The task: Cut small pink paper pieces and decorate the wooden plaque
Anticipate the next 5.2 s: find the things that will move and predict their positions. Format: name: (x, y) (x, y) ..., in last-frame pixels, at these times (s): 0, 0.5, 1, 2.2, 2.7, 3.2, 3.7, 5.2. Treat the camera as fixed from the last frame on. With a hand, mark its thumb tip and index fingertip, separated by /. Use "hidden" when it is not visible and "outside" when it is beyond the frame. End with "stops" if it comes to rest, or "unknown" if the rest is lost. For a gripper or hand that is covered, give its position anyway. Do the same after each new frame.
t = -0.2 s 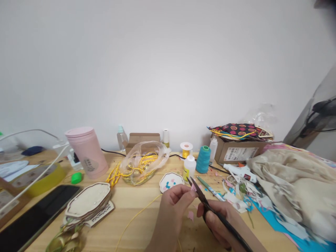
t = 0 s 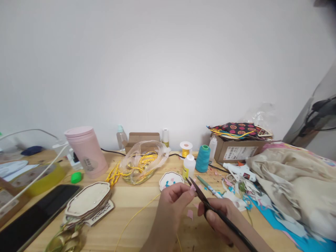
left hand: (197, 189)/(199, 198) (198, 192)/(198, 200) (198, 194)/(197, 202) (195, 191)/(194, 199) (200, 191)/(200, 199) (195, 188)/(198, 193) (196, 188)/(199, 195) (195, 186)/(194, 189)
right hand: (204, 211)/(200, 221) (208, 216)/(205, 225) (210, 220)/(209, 228) (204, 213)/(205, 224) (206, 211)/(199, 220) (204, 211)/(199, 219) (204, 211)/(199, 222) (202, 209)/(211, 223)

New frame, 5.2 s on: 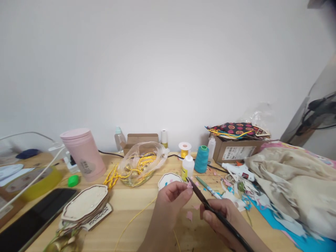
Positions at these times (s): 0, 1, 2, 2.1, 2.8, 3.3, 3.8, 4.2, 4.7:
black scissors: (214, 211) (234, 209) (221, 198) (221, 199) (214, 201) (216, 206) (210, 212) stops
small pink paper piece: (190, 185) (205, 212) (201, 200) (200, 199) (187, 183) (190, 183) (191, 185) (198, 192) (192, 186)
left hand: (194, 187)/(193, 191) (209, 215)/(204, 219) (203, 198)/(203, 206) (201, 195)/(201, 203) (189, 183)/(188, 188) (191, 185)/(193, 187) (190, 184)/(194, 189) (199, 192)/(199, 200) (191, 186)/(192, 197)
right hand: (201, 211)/(210, 224) (216, 209)/(226, 217) (201, 194)/(206, 186) (201, 195)/(205, 185) (204, 202)/(198, 194) (223, 199)/(201, 212) (202, 213)/(191, 206) (202, 211)/(192, 208) (203, 211)/(192, 216)

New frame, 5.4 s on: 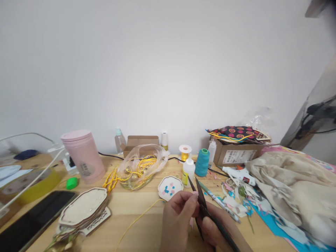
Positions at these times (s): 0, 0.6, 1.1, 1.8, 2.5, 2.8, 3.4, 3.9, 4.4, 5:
black scissors: (209, 216) (210, 216) (214, 214) (219, 216) stops
right hand: (204, 216)/(196, 222) (205, 215)/(195, 221) (208, 221)/(200, 221) (212, 224)/(202, 225) (210, 220)/(201, 222) (209, 221)/(202, 222) (209, 221)/(203, 224) (210, 221)/(204, 224) (210, 222)/(207, 226) (209, 224)/(206, 227)

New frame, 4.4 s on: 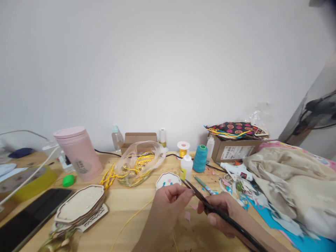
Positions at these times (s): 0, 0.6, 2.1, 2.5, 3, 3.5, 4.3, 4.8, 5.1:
black scissors: (216, 211) (215, 211) (214, 212) (214, 212) (213, 211) (212, 209) (210, 209) stops
left hand: (194, 188)/(197, 199) (194, 189)/(195, 199) (196, 195)/(197, 201) (195, 193)/(196, 202) (190, 190)/(191, 197) stops
right hand: (206, 218)/(203, 221) (205, 219)/(202, 223) (205, 221)/(200, 223) (205, 223)/(202, 221) (204, 219)/(205, 224) (201, 212)/(201, 221) (204, 213)/(196, 216) (202, 213)/(196, 216) (201, 210)/(194, 218)

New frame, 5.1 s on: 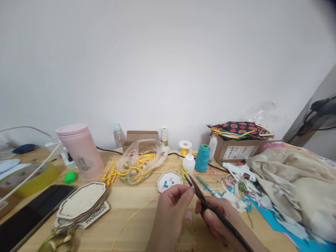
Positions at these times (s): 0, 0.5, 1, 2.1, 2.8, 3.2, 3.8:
right hand: (204, 211)/(197, 218) (204, 210)/(201, 218) (206, 213)/(204, 222) (205, 213)/(206, 221) (206, 214)/(208, 222) stops

